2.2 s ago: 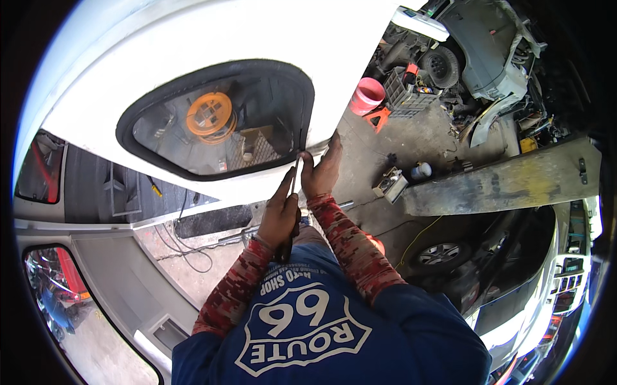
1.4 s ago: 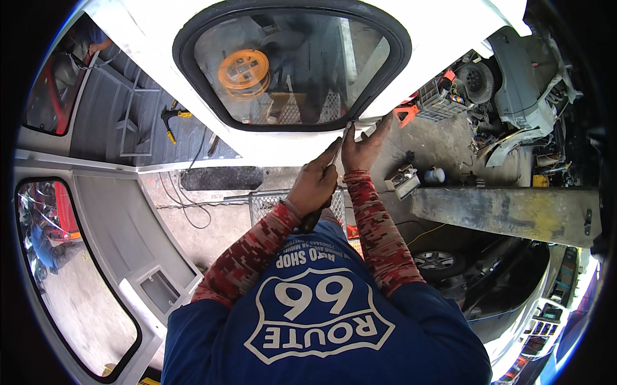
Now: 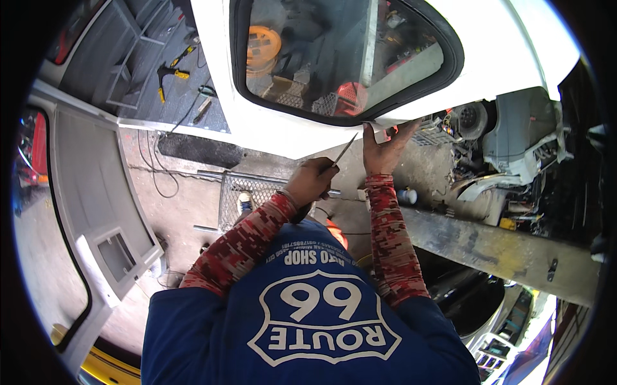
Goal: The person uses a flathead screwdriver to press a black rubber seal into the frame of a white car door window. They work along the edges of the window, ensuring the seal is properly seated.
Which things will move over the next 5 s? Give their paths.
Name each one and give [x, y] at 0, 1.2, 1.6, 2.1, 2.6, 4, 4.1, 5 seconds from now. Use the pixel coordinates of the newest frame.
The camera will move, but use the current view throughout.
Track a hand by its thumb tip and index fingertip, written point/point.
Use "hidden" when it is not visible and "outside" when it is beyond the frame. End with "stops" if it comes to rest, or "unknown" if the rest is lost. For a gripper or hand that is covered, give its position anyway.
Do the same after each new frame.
flathead screwdriver: [335, 164] [344, 150] [344, 153] [345, 150] [341, 147] [343, 140] [337, 140] [333, 162]
left hand: [337, 171]/[336, 174] [345, 157]/[346, 165] [344, 159]/[345, 168] [347, 154]/[348, 158] [341, 153]/[339, 153] [343, 145]/[338, 153] [340, 142]/[332, 148] [334, 173]/[341, 166]

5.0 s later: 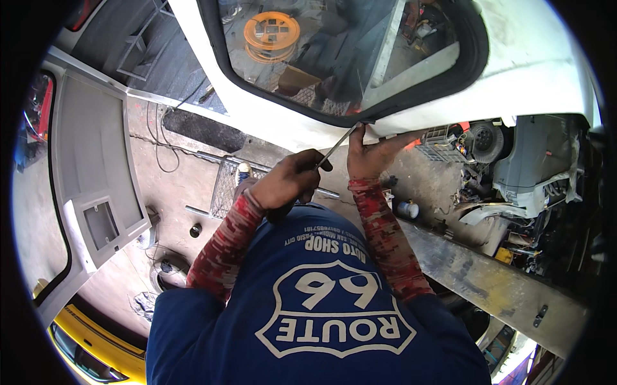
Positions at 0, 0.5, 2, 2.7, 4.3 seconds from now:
flathead screwdriver: [319, 165] [289, 186] [324, 176] [316, 173] [325, 161]
left hand: [317, 177]/[328, 170] [292, 218]/[290, 193] [314, 196]/[324, 167] [309, 191]/[320, 163] [320, 188]/[322, 156]
right hand: [358, 126]/[425, 129] [353, 121]/[413, 131] [358, 128]/[341, 119] [351, 126]/[334, 119] [353, 125]/[340, 119]

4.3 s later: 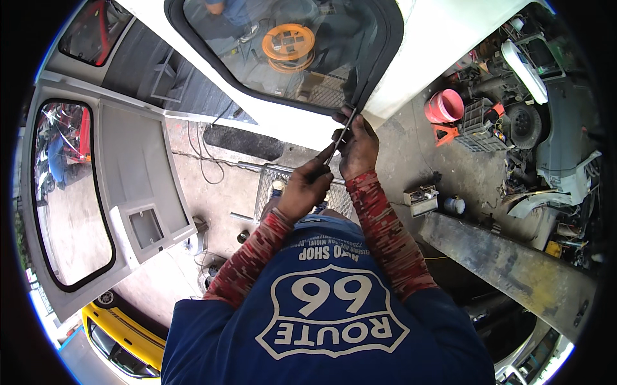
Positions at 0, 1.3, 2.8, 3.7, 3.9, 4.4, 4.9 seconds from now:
flathead screwdriver: [334, 151] [304, 156] [324, 144] [317, 157] [317, 155] [329, 143] [322, 149]
left hand: [331, 177]/[331, 147] [295, 164]/[310, 146] [314, 167]/[324, 140] [311, 169]/[324, 149] [311, 169]/[324, 148] [314, 168]/[324, 143] [318, 163]/[325, 134]
right hand: [356, 115]/[346, 112] [349, 112]/[406, 119] [362, 114]/[354, 115] [360, 116]/[350, 119] [359, 116]/[350, 119] [362, 115]/[353, 116] [371, 108]/[419, 109]

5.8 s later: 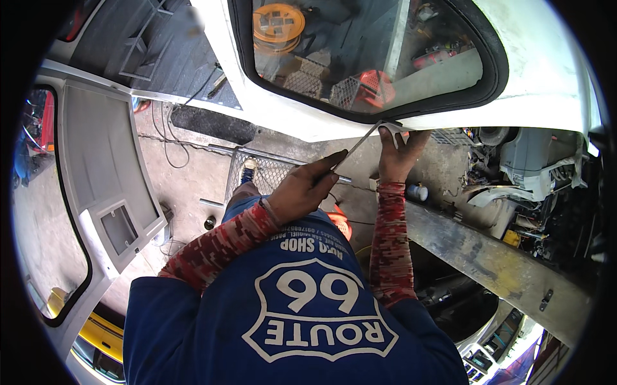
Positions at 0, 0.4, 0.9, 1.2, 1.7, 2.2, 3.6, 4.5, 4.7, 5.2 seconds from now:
flathead screwdriver: [338, 165] [342, 164] [347, 154] [339, 166] [349, 163] [355, 162] [355, 148] [365, 134] [360, 132] [362, 128]
left hand: [334, 177]/[342, 152] [337, 177]/[347, 151] [337, 176]/[346, 146] [338, 182]/[344, 156] [348, 177]/[348, 157] [356, 171]/[357, 151] [352, 160]/[355, 142] [367, 138]/[364, 142] [365, 136]/[359, 138] [367, 133]/[364, 134]
right hand: [382, 129]/[427, 119] [378, 127]/[427, 121] [378, 127]/[426, 123] [382, 117]/[449, 123] [381, 129]/[416, 128] [368, 120]/[361, 123] [378, 120]/[376, 123] [383, 122]/[457, 129] [386, 121]/[458, 128] [386, 119]/[452, 129]

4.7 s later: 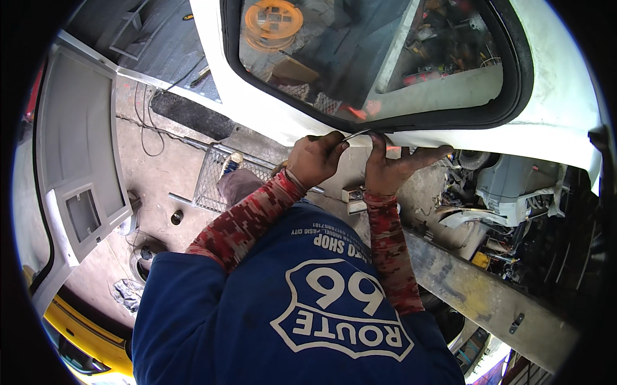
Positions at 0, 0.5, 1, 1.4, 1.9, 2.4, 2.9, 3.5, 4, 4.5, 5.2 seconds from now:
flathead screwdriver: [342, 141] [345, 137] [353, 138] [337, 141] [330, 140] [333, 152] [315, 147] [307, 184] [310, 184] [311, 169] [319, 172]
left hand: [347, 146]/[340, 148] [350, 143]/[345, 144] [357, 142]/[350, 151] [355, 144]/[346, 136] [351, 145]/[340, 138] [340, 157]/[327, 157] [319, 156]/[321, 174] [313, 193]/[318, 198] [307, 205]/[314, 185] [309, 188]/[313, 160] [316, 191]/[320, 163]
right hand: [372, 133]/[449, 149] [372, 130]/[444, 150] [372, 133]/[441, 147] [378, 135]/[443, 145] [378, 127]/[432, 132] [371, 122]/[432, 131] [363, 120]/[430, 127] [361, 121]/[424, 125] [360, 124]/[422, 126] [353, 125]/[416, 128] [357, 121]/[417, 134]

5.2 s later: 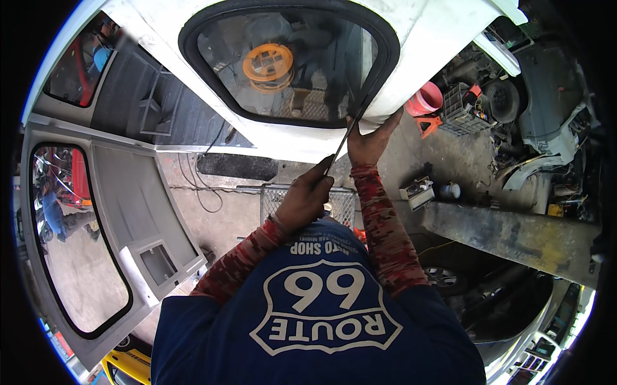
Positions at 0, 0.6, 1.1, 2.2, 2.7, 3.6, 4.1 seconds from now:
left hand: [332, 181]/[332, 160] [339, 180]/[340, 161] [334, 173]/[337, 159] [320, 175]/[330, 155] [321, 173]/[332, 152] [328, 172]/[339, 157] [324, 168]/[335, 153]
right hand: [349, 116]/[401, 103] [346, 117]/[397, 104] [347, 118]/[395, 106] [352, 117]/[399, 110] [356, 119]/[401, 115] stops

